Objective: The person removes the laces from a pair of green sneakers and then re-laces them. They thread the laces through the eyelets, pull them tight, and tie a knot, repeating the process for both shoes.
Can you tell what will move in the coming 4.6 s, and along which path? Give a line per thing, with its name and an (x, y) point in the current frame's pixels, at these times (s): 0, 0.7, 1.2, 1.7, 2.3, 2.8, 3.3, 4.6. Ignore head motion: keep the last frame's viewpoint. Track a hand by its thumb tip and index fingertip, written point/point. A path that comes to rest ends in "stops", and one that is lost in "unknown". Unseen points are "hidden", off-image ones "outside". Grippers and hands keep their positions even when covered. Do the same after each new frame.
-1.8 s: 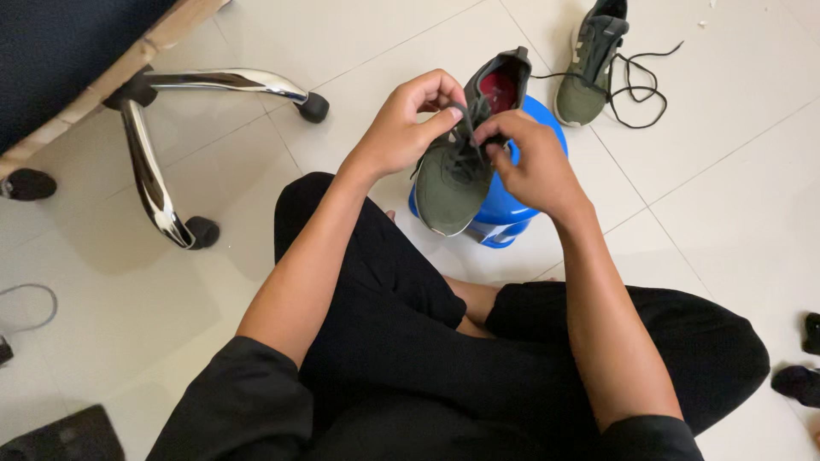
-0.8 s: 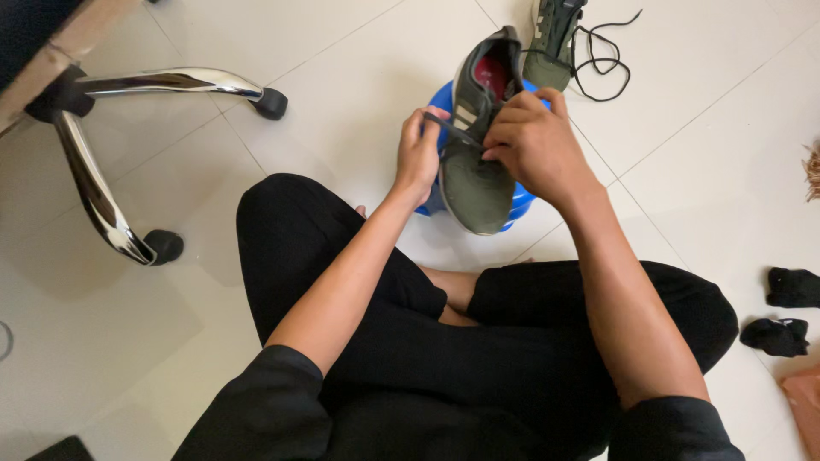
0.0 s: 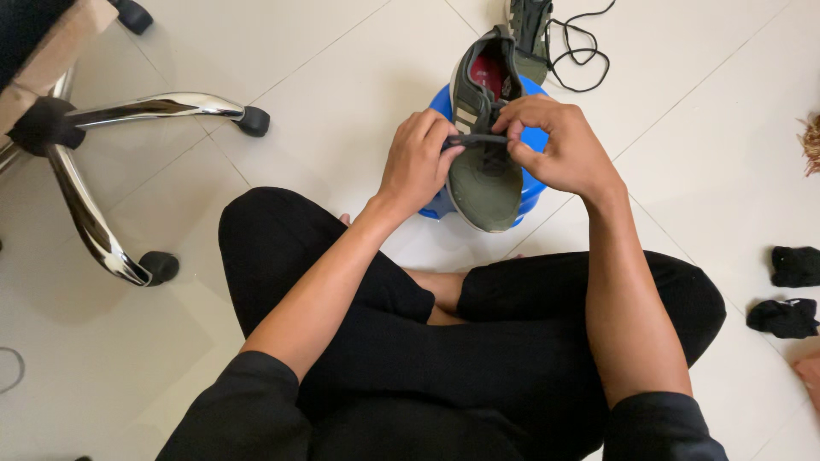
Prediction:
green sneaker with red insole: (487, 131) (491, 131) (475, 130) (472, 126) (469, 123) (469, 122) (471, 109) (465, 125)
dark flat shoelace: (479, 138) (406, 124) (366, 116) (465, 135) (452, 129) (383, 116) (346, 81) (461, 131)
left hand: (459, 150)/(451, 137) (324, 104)/(323, 99) (252, 94)/(251, 92) (458, 138)/(450, 129) (435, 121)/(421, 118) (309, 91)/(304, 99) (336, 81)/(363, 35) (449, 131)/(442, 130)
right hand: (515, 145)/(513, 144) (521, 152)/(520, 147) (482, 147)/(490, 144) (483, 142)/(487, 137) (489, 146)/(484, 123) (474, 133)/(471, 113) (359, 112)/(353, 97) (487, 127)/(487, 119)

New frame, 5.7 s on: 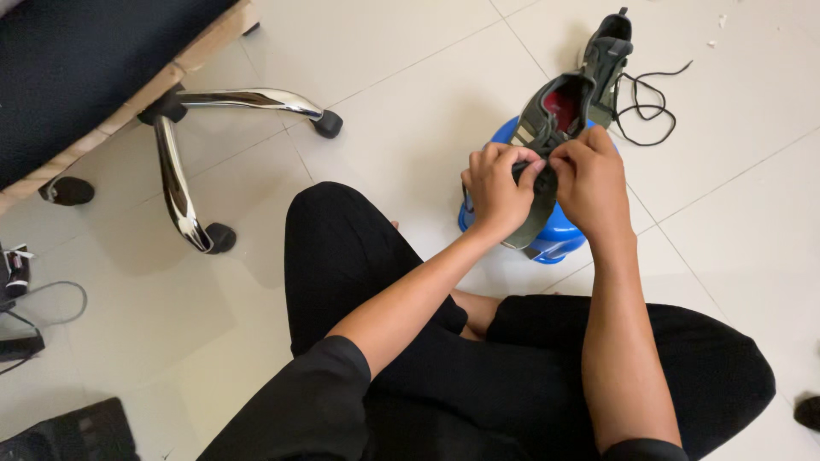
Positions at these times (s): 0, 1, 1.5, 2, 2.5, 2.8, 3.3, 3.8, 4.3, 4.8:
dark flat shoelace: (541, 159) (658, 140) (650, 137) (597, 151) (559, 161) (561, 158) (562, 160) (566, 158) stops
left hand: (538, 165)/(533, 161) (538, 203)/(555, 152) (631, 161)/(644, 131) unknown
right hand: (558, 160)/(557, 157) outside unknown

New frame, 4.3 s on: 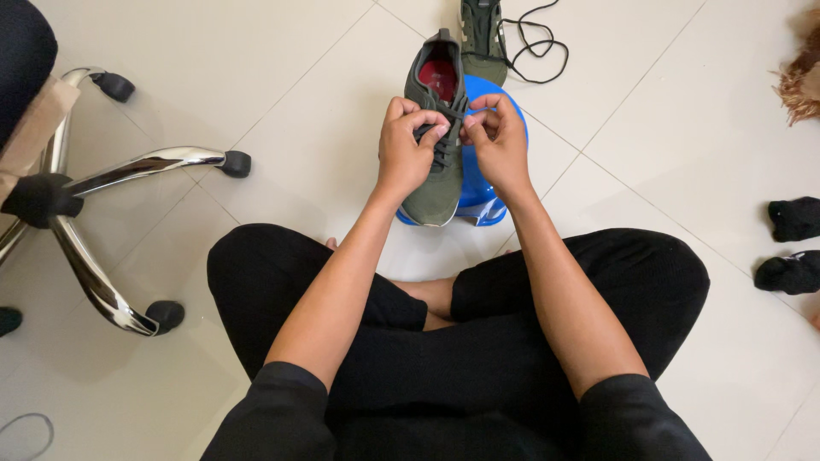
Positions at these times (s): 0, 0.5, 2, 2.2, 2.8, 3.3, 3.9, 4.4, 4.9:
green sneaker with red insole: (436, 132) (436, 131) (435, 143) (438, 141) (422, 134) (421, 140) (427, 136) stops
dark flat shoelace: (454, 124) (455, 125) (458, 141) (461, 137) (442, 123) (503, 93) (480, 115) (494, 127) (497, 145)
left hand: (443, 128)/(442, 122) (447, 127)/(443, 122) (450, 140)/(444, 135) (451, 138)/(448, 135) (442, 106)/(433, 110) (496, 88)/(505, 92) (438, 126)/(435, 113) (437, 141)/(434, 137) (431, 135)/(432, 137)
right hand: (468, 118)/(473, 107) (468, 119)/(472, 115) (480, 128)/(481, 128) (472, 133)/(475, 127) (488, 116)/(491, 119) (463, 132)/(474, 111) (475, 126)/(473, 128) (552, 112)/(552, 122) (785, 110)/(756, 113)

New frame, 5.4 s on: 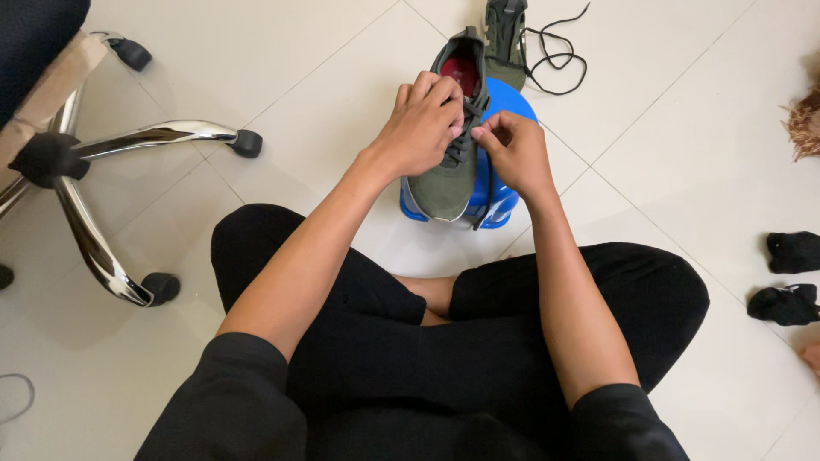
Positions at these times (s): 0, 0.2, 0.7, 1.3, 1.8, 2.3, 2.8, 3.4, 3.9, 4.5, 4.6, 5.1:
green sneaker with red insole: (450, 128) (449, 130) (451, 129) (451, 132) (448, 132) (448, 130) (449, 130) (453, 131) (454, 134) (442, 151) (438, 153) (446, 155)
dark flat shoelace: (487, 156) (498, 158) (473, 132) (467, 134) (460, 130) (476, 133) (473, 137) (502, 133) (539, 123) (564, 113) (515, 172) (442, 132)
left hand: (451, 134)/(452, 131) (453, 133)/(452, 132) (460, 132)/(455, 128) (450, 135)/(447, 130) (451, 123)/(449, 124) (462, 136)/(455, 128) (451, 135)/(449, 127) (453, 130)/(457, 123) (436, 119)/(452, 103) (438, 133)/(432, 112) (441, 131)/(429, 113) (437, 126)/(422, 122)
right hand: (475, 131)/(485, 135) (489, 133)/(496, 137) (485, 134)/(489, 134) (461, 137)/(485, 111) (468, 132)/(473, 121) (479, 125)/(492, 123) (472, 134)/(482, 142) (505, 124)/(510, 133) (591, 102)/(582, 121) (645, 63)/(651, 61) (546, 86)/(549, 75) (454, 116)/(453, 108)

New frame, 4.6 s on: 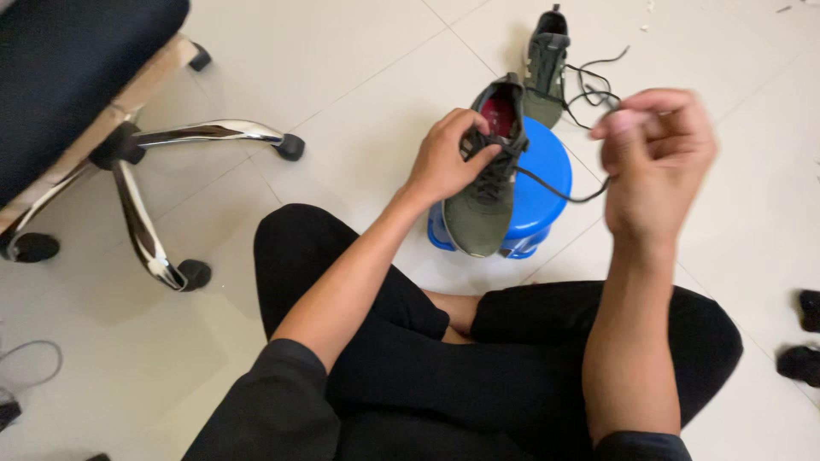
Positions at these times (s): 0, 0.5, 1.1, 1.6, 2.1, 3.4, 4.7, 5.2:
dark flat shoelace: (570, 199) (494, 152) (497, 149) (498, 150) (492, 148) (499, 153) (481, 138) (479, 142)
left hand: (493, 150)/(485, 131) (489, 145)/(474, 139) (493, 141)/(481, 139) (494, 143)/(484, 140) (486, 144)/(477, 141) (489, 147)/(486, 143) (485, 150)/(479, 135) (441, 139)/(446, 136)
right hand: (613, 121)/(619, 111) (508, 138)/(508, 130) (502, 147)/(503, 139) (506, 148)/(507, 141) (502, 149)/(504, 138) (514, 155)/(513, 140) (521, 160)/(518, 142) (502, 163)/(508, 157)

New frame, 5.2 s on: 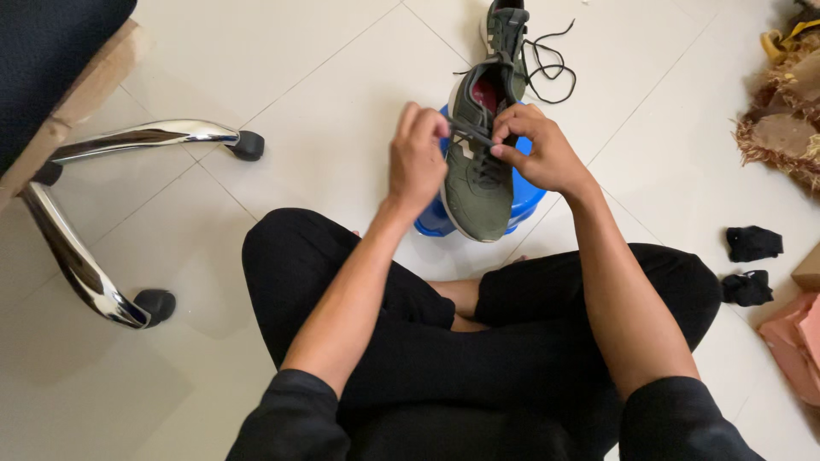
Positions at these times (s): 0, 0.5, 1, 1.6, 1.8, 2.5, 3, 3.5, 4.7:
green sneaker with red insole: (480, 151) (485, 155) (481, 160) (487, 176) (488, 172) (486, 172) stops
dark flat shoelace: (469, 132) (376, 127) (406, 116) (531, 185) (518, 143) (561, 108) (543, 123) (534, 130) (515, 143)
left hand: (430, 132)/(437, 128) (244, 139)/(256, 135) (335, 101)/(326, 101) (530, 106)/(537, 78) (505, 115)/(530, 129) (523, 121)/(526, 127) (530, 131)/(517, 138) (506, 147)/(499, 148) (503, 150)/(502, 146)
right hand: (492, 151)/(499, 145) (496, 145)/(502, 144) (475, 152)/(479, 121) (496, 144)/(490, 126) (520, 135)/(516, 134) (611, 108)/(601, 107) (577, 118)/(577, 115) (565, 122)/(566, 122) (527, 140)/(530, 134)

